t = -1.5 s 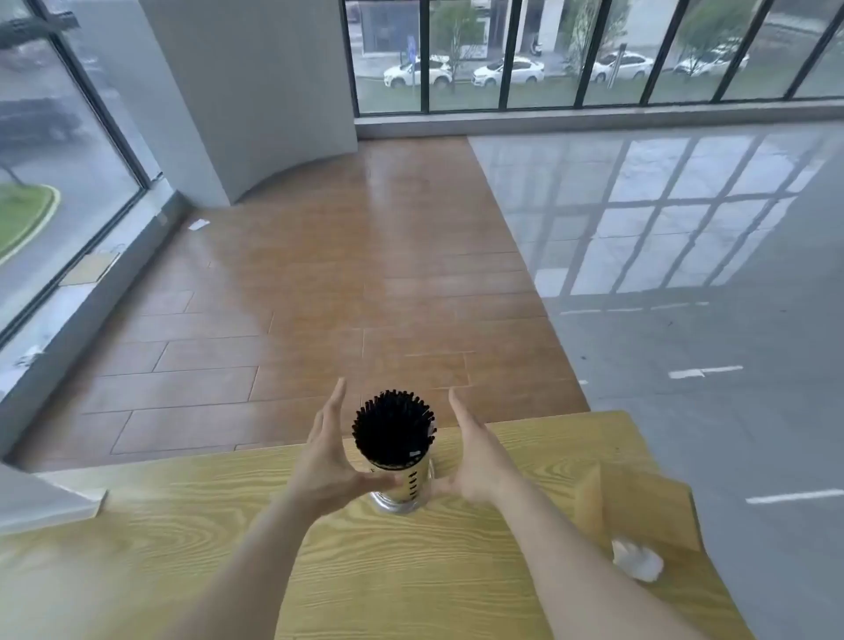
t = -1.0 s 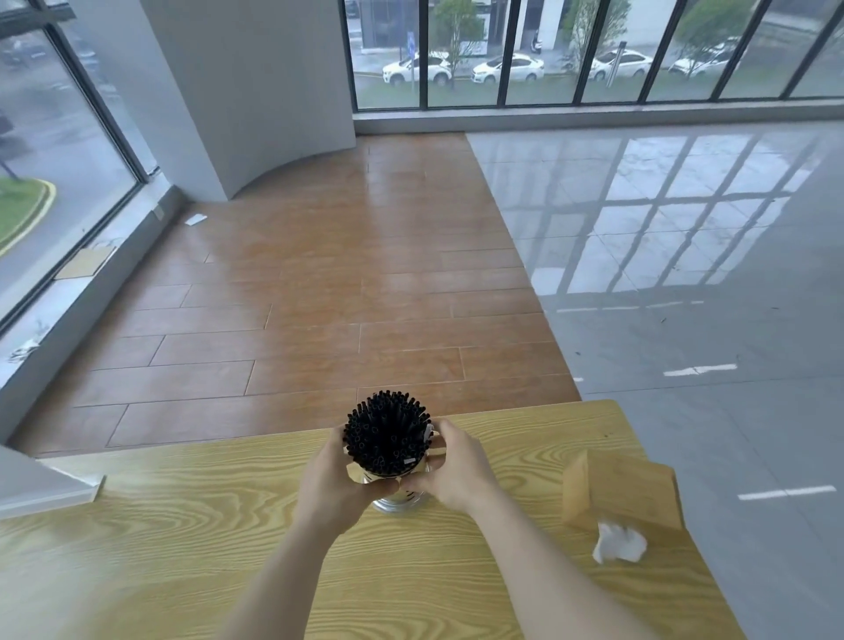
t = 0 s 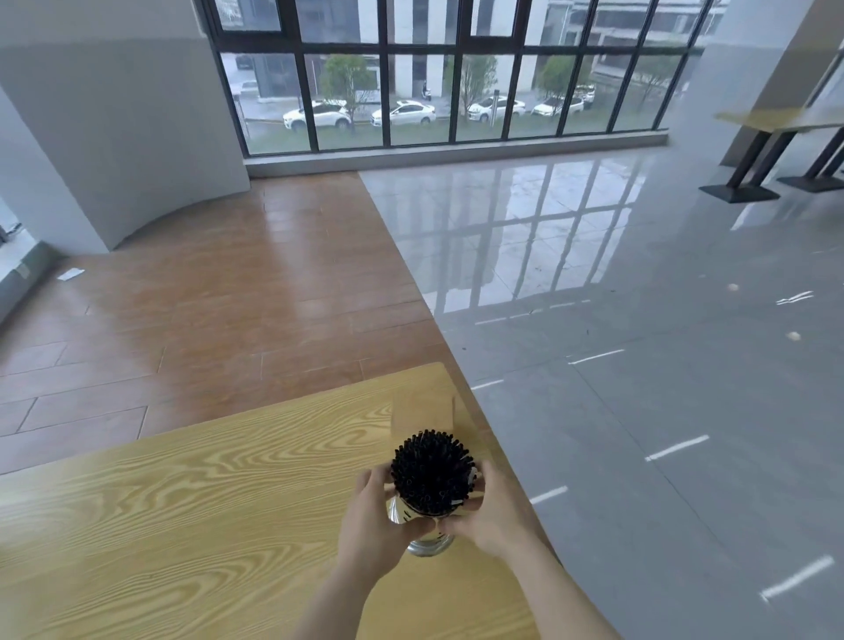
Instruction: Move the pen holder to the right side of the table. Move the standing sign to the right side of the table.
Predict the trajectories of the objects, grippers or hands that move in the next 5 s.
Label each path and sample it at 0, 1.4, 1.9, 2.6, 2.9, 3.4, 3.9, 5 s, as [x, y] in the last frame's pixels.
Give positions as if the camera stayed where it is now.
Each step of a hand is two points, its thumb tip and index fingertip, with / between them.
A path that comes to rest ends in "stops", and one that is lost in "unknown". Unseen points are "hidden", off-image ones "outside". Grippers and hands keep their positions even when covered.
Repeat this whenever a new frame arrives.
metal pen holder with black sticks: [431, 492] [447, 469] stops
white acrylic standing sign: outside outside outside outside outside [91, 477] [388, 530] [463, 502]
left hand: [437, 523]/[405, 463] [283, 524]/[250, 484] outside outside outside outside [323, 618]/[287, 535] outside/[347, 564]
right hand: [433, 525]/[458, 466] [317, 568]/[347, 522] outside outside outside [9, 511]/[113, 442] [423, 562]/[455, 496] [460, 630]/[495, 562]

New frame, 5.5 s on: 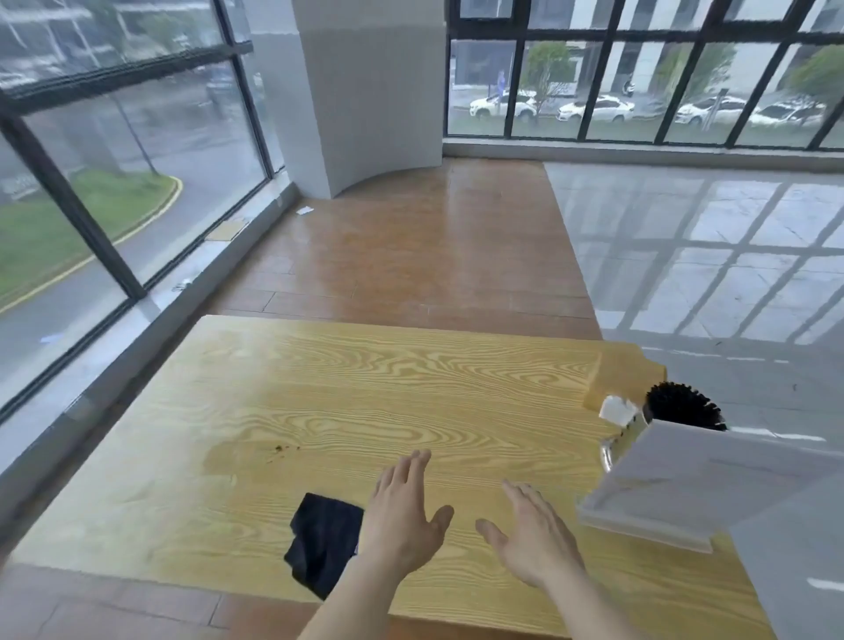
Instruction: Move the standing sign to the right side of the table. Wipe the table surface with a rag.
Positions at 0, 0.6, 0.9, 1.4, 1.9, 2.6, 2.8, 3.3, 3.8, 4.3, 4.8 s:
dark folded rag: [324, 542] [326, 531] [333, 522] [318, 420] [282, 469] [282, 422] [266, 471] [272, 406] [215, 453] [258, 484] [297, 498]
left hand: [451, 497]/[425, 440] [245, 505]/[212, 469] [235, 489]/[192, 469] [235, 479]/[190, 465] [231, 477]/[192, 463] [211, 479]/[166, 470] [213, 480]/[170, 468] [227, 477]/[180, 467] [221, 480]/[176, 475] [222, 477]/[182, 470] [242, 483]/[210, 464]
right hand: [477, 512]/[507, 468] [279, 560]/[320, 518] [284, 553]/[318, 497] [295, 421]/[297, 407] [255, 495]/[250, 466] [252, 441]/[257, 414] [233, 496]/[232, 466] [242, 406]/[244, 397] [185, 472]/[176, 456] [230, 509]/[215, 489] [257, 519]/[254, 484]

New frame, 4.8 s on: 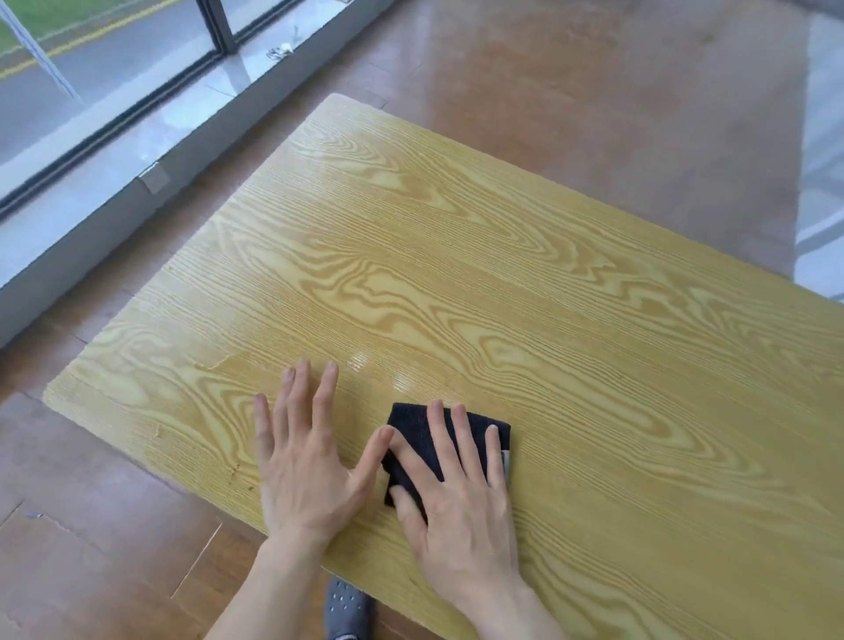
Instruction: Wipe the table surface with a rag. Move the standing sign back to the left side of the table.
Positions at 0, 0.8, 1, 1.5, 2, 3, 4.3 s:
white acrylic standing sign: hidden outside outside outside outside outside [408, 69]
dark folded rag: [447, 455] [486, 481] [486, 481] [486, 481] [486, 481] [486, 481] hidden
left hand: [385, 425]/[331, 365] [463, 551]/[441, 421] [504, 586]/[478, 422] outside/[725, 477] outside outside outside
right hand: [398, 486]/[399, 426] [487, 565]/[534, 473] [509, 554]/[578, 467] outside/[842, 564] outside outside [454, 57]/[456, 44]

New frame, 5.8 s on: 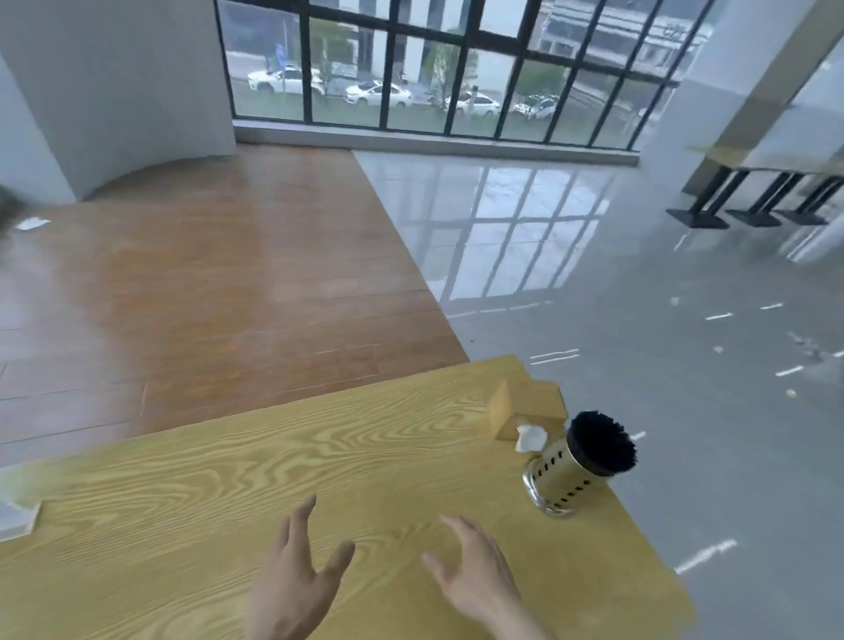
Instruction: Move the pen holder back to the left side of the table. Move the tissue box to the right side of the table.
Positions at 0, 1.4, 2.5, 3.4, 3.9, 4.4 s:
metal pen holder with black sticks: [578, 463] [501, 459] [357, 392] stops
wooden tissue box: [527, 410] [527, 410] [527, 410] [527, 410] [522, 399] [513, 375]
left hand: [349, 539]/[311, 494] [521, 480]/[480, 436] [358, 407]/[325, 373] [502, 431]/[481, 421] [522, 411]/[499, 391] [503, 381]/[492, 367]
right hand: [423, 551]/[441, 512] [499, 494]/[511, 455] [354, 421]/[371, 390] [557, 448]/[564, 437] [542, 414]/[540, 388] [535, 370]/[532, 362]

